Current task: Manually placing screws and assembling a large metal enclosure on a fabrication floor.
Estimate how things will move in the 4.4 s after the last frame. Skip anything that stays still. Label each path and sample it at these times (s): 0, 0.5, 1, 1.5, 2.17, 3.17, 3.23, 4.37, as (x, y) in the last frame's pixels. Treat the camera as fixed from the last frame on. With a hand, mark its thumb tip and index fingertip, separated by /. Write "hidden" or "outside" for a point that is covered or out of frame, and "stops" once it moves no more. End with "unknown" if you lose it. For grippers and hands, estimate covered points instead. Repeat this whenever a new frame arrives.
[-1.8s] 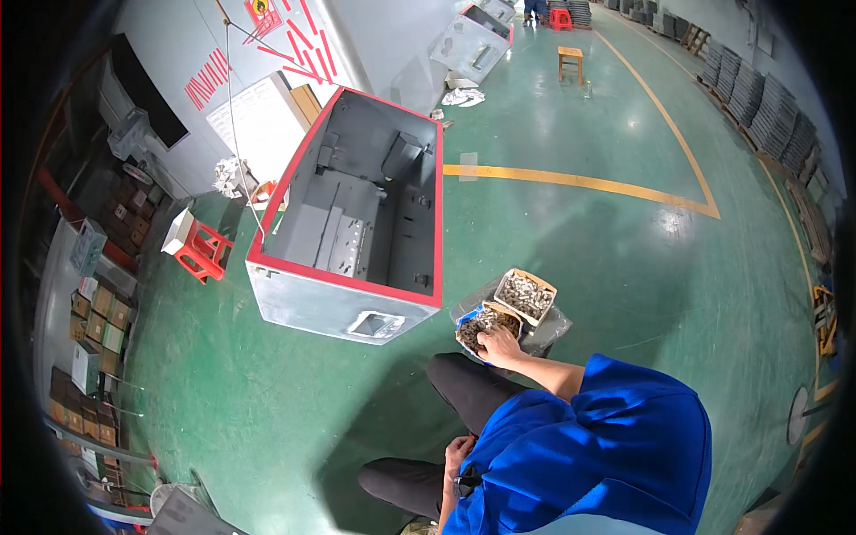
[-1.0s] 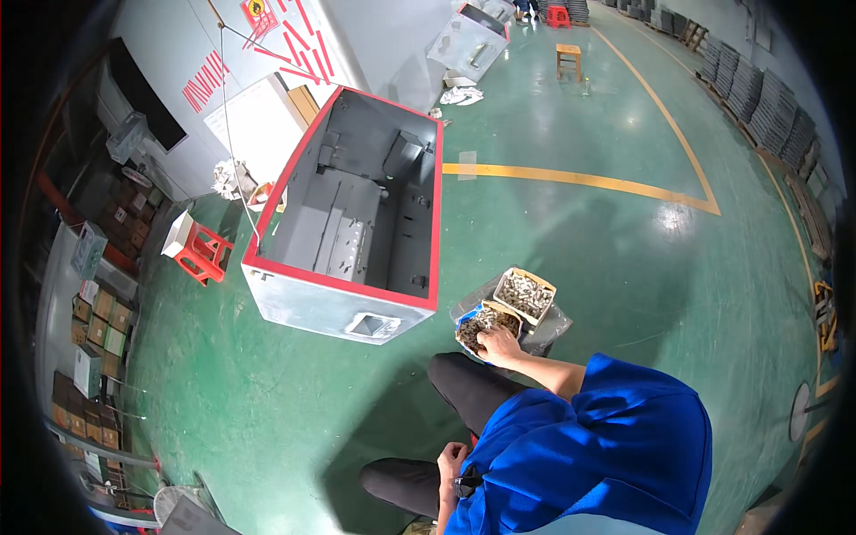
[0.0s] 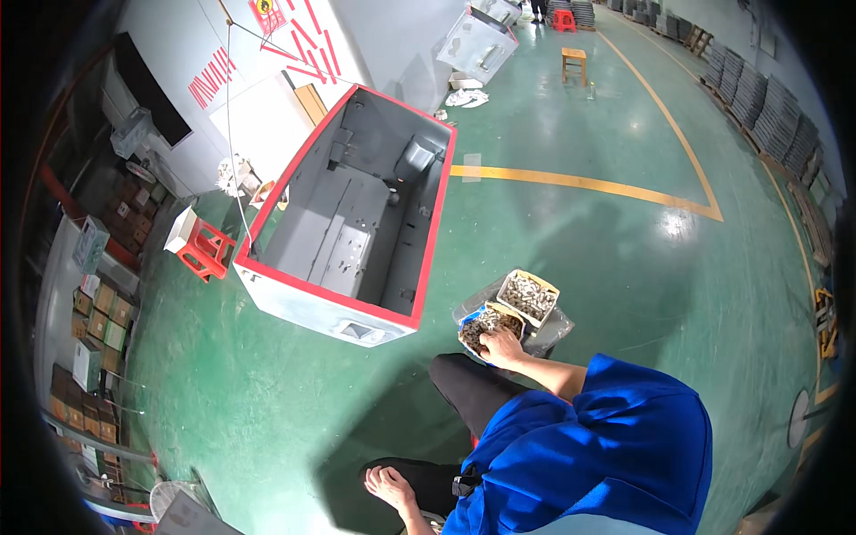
left hand: (390, 469)/(389, 471) (421, 475)/(420, 486) (429, 477)/(426, 487) (429, 477)/(427, 486) (440, 478)/(437, 479) (463, 486)/(458, 469) stops

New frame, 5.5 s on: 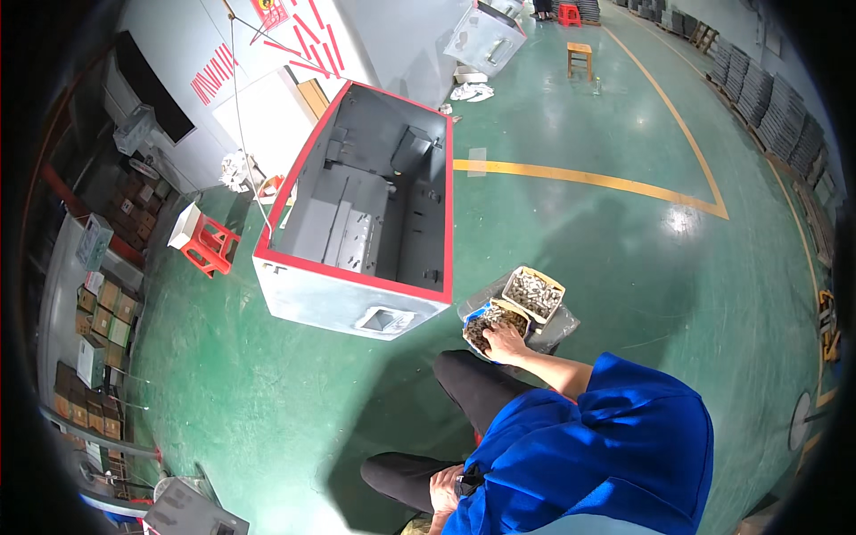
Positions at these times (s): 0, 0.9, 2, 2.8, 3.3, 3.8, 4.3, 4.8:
left hand: (471, 483)/(464, 467) (471, 481)/(464, 467) (470, 459)/(468, 454) (478, 447)/(475, 445) stops

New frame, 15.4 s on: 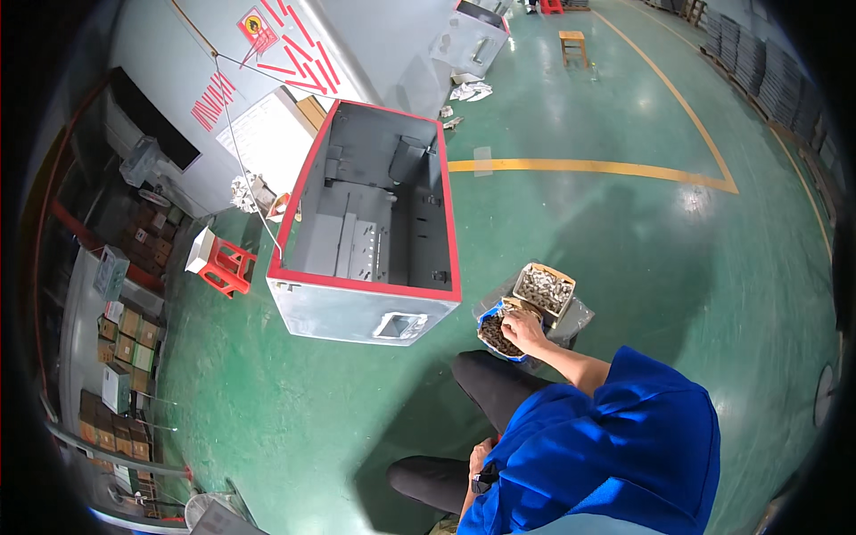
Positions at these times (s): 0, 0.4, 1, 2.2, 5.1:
right hand: (502, 328)/(506, 326) (497, 342)/(500, 325) (497, 348)/(500, 333) (503, 345)/(503, 334) (501, 339)/(507, 331)

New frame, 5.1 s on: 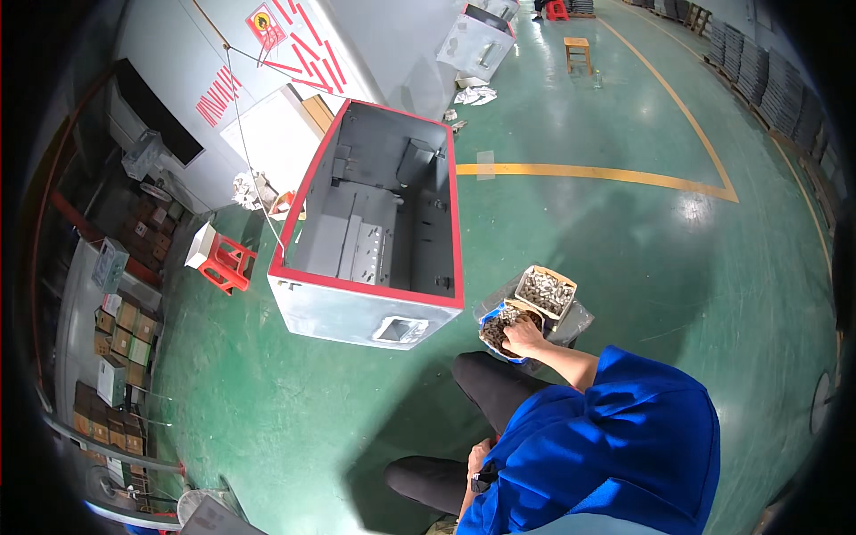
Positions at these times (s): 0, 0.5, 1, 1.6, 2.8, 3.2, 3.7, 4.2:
right hand: (504, 342)/(511, 334) (503, 338)/(510, 331) (503, 335)/(510, 331) (504, 334)/(510, 333) (504, 341)/(510, 335) (507, 341)/(508, 336) (596, 403)/(586, 395) unknown

